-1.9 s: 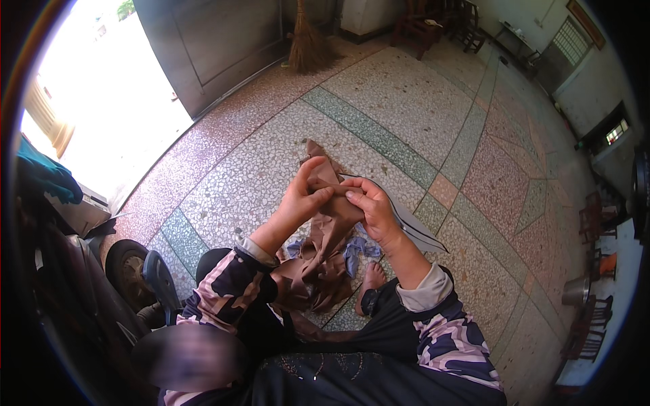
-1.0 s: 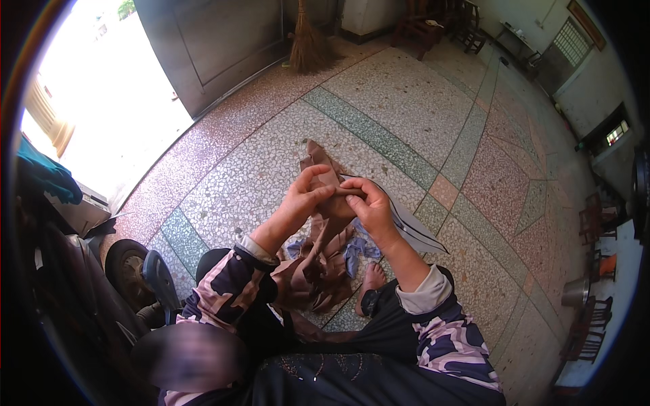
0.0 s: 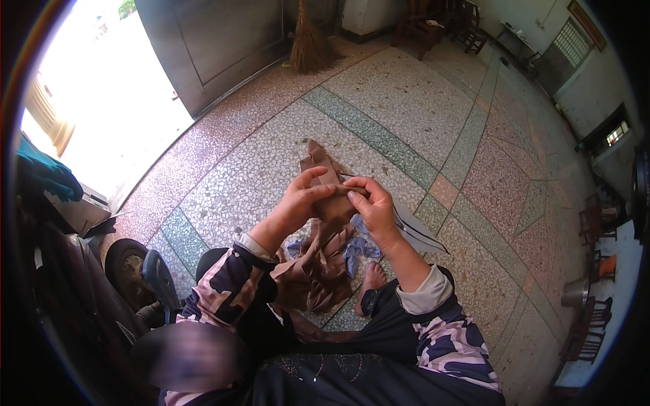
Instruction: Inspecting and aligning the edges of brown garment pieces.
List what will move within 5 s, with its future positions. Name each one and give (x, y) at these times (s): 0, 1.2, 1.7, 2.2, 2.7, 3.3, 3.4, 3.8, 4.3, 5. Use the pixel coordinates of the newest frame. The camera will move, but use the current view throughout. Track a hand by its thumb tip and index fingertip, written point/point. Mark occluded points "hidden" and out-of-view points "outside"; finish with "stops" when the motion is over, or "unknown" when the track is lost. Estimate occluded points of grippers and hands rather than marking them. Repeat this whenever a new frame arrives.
long brown fabric strip: (334, 205) (333, 205) (335, 205) (307, 193) (292, 181) (265, 174) (272, 169) (317, 200) (337, 208) (337, 209)
left hand: (330, 186)/(326, 168) (330, 189)/(329, 167) (333, 192)/(331, 163) (302, 165)/(292, 135) (258, 145)/(245, 122) (225, 132)/(212, 118) (237, 136)/(226, 118) (311, 181)/(304, 148) (330, 189)/(331, 172) (332, 188)/(336, 178)
right hand: (351, 195)/(347, 185) (349, 195)/(344, 184) (351, 196)/(347, 182) (311, 276)/(305, 274) (308, 277)/(307, 271) (331, 330)/(330, 326) (330, 331)/(327, 327) (350, 186)/(339, 177) (349, 196)/(345, 184) (351, 193)/(347, 182)

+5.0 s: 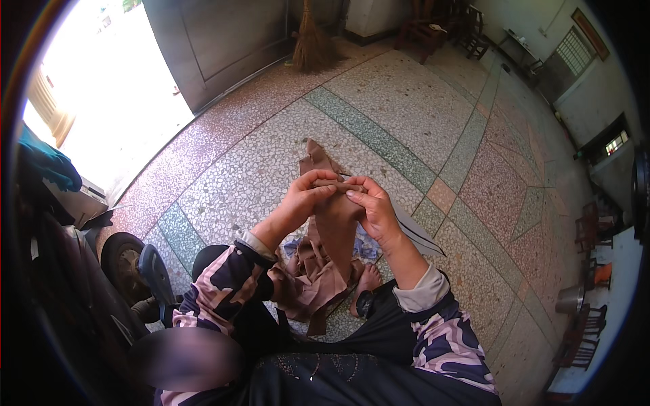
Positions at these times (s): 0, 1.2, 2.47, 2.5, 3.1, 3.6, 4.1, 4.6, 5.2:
left hand: (332, 187)/(335, 177) (332, 193)/(336, 180) (329, 195)/(331, 174) (330, 194)/(331, 175) (330, 195)/(329, 173) (326, 196)/(330, 164) (330, 190)/(330, 174) (332, 192)/(334, 178) (332, 195)/(330, 170)

